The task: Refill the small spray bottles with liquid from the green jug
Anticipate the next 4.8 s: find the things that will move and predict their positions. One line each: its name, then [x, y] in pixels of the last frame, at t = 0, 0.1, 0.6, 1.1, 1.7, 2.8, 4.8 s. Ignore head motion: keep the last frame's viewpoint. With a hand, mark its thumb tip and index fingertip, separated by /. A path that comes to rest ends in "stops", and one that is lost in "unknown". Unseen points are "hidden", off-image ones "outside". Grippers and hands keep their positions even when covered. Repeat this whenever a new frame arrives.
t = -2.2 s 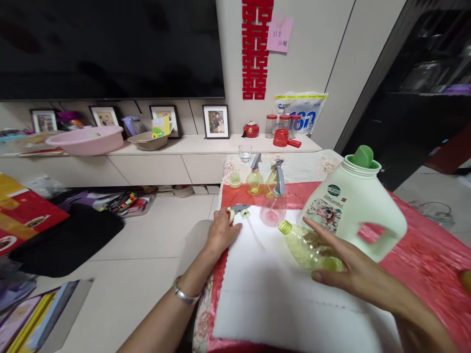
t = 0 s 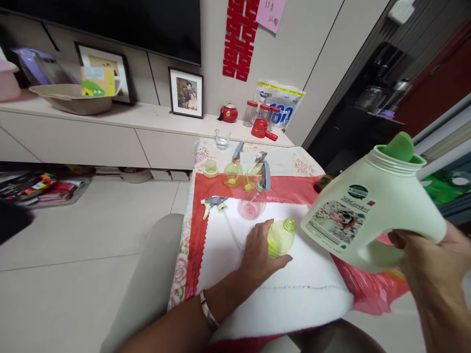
pale green detergent jug: hidden [384, 220] [388, 265] [379, 254] [366, 241] [374, 246] hidden
ribbed yellow-green spray bottle body: [280, 238] [279, 236] [274, 231] [273, 232] stops
left hand: [286, 258]/[274, 221] [285, 256]/[272, 220] [280, 250]/[267, 218] [280, 249]/[267, 217] [279, 249]/[266, 218] [279, 249]/[266, 217] [278, 252]/[267, 219]

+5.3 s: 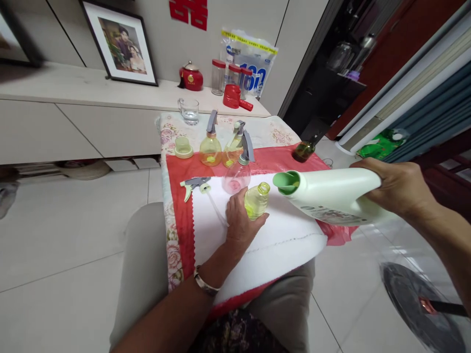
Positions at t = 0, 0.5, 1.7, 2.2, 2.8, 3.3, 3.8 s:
pale green detergent jug: [333, 195] [332, 196] hidden [315, 193] [312, 190] [312, 187] [313, 186]
ribbed yellow-green spray bottle body: [256, 201] [258, 201] [253, 203] [232, 208] stops
left hand: [263, 214]/[248, 188] [263, 215]/[247, 189] [255, 218]/[239, 191] [239, 222]/[221, 196] stops

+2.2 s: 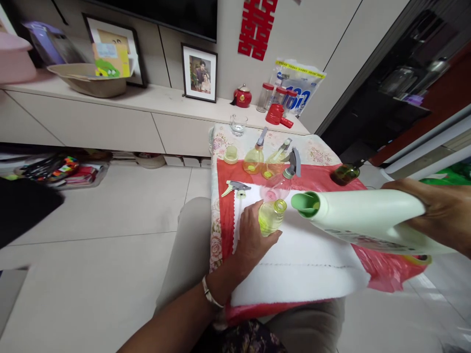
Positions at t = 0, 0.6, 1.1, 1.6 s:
right hand: [399, 214]/[385, 196] [392, 211]/[378, 192] [394, 210]/[381, 190] [392, 208]/[380, 185]

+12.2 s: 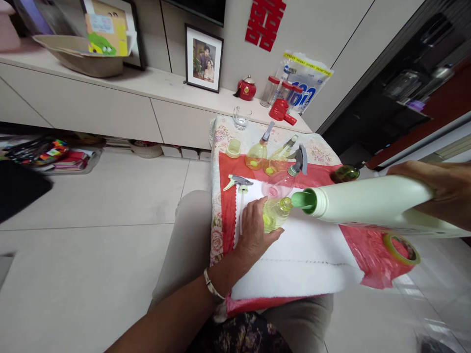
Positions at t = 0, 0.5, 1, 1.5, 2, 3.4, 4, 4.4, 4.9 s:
pale green detergent jug: hidden hidden [371, 209] [376, 200] [342, 190] [350, 190] [350, 190] [350, 190] [343, 190]
ribbed yellow-green spray bottle body: [275, 214] [275, 214] [274, 214] [273, 214] [271, 215] [269, 215] [278, 224] stops
white cloth mat: [291, 248] [291, 248] [291, 248] [291, 248] [291, 248] [285, 248] [291, 250] [304, 251] [304, 251]
left hand: [276, 229]/[267, 199] [276, 229]/[267, 199] [276, 228]/[267, 199] [275, 227]/[266, 198] [275, 226]/[264, 198] [280, 227]/[264, 198] [285, 235]/[271, 206] [282, 237]/[270, 207] [279, 238]/[271, 208]

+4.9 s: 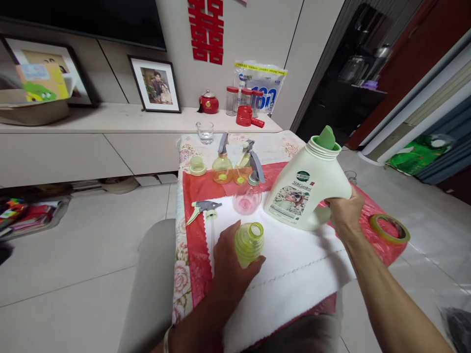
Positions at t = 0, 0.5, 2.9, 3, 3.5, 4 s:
pale green detergent jug: [306, 186] [319, 168] [310, 188] stops
right hand: [323, 194]/[330, 190] [335, 178]/[339, 170] [387, 300]/[378, 299] [391, 308]/[390, 309] [316, 280]/[312, 276] [299, 280]/[293, 275]

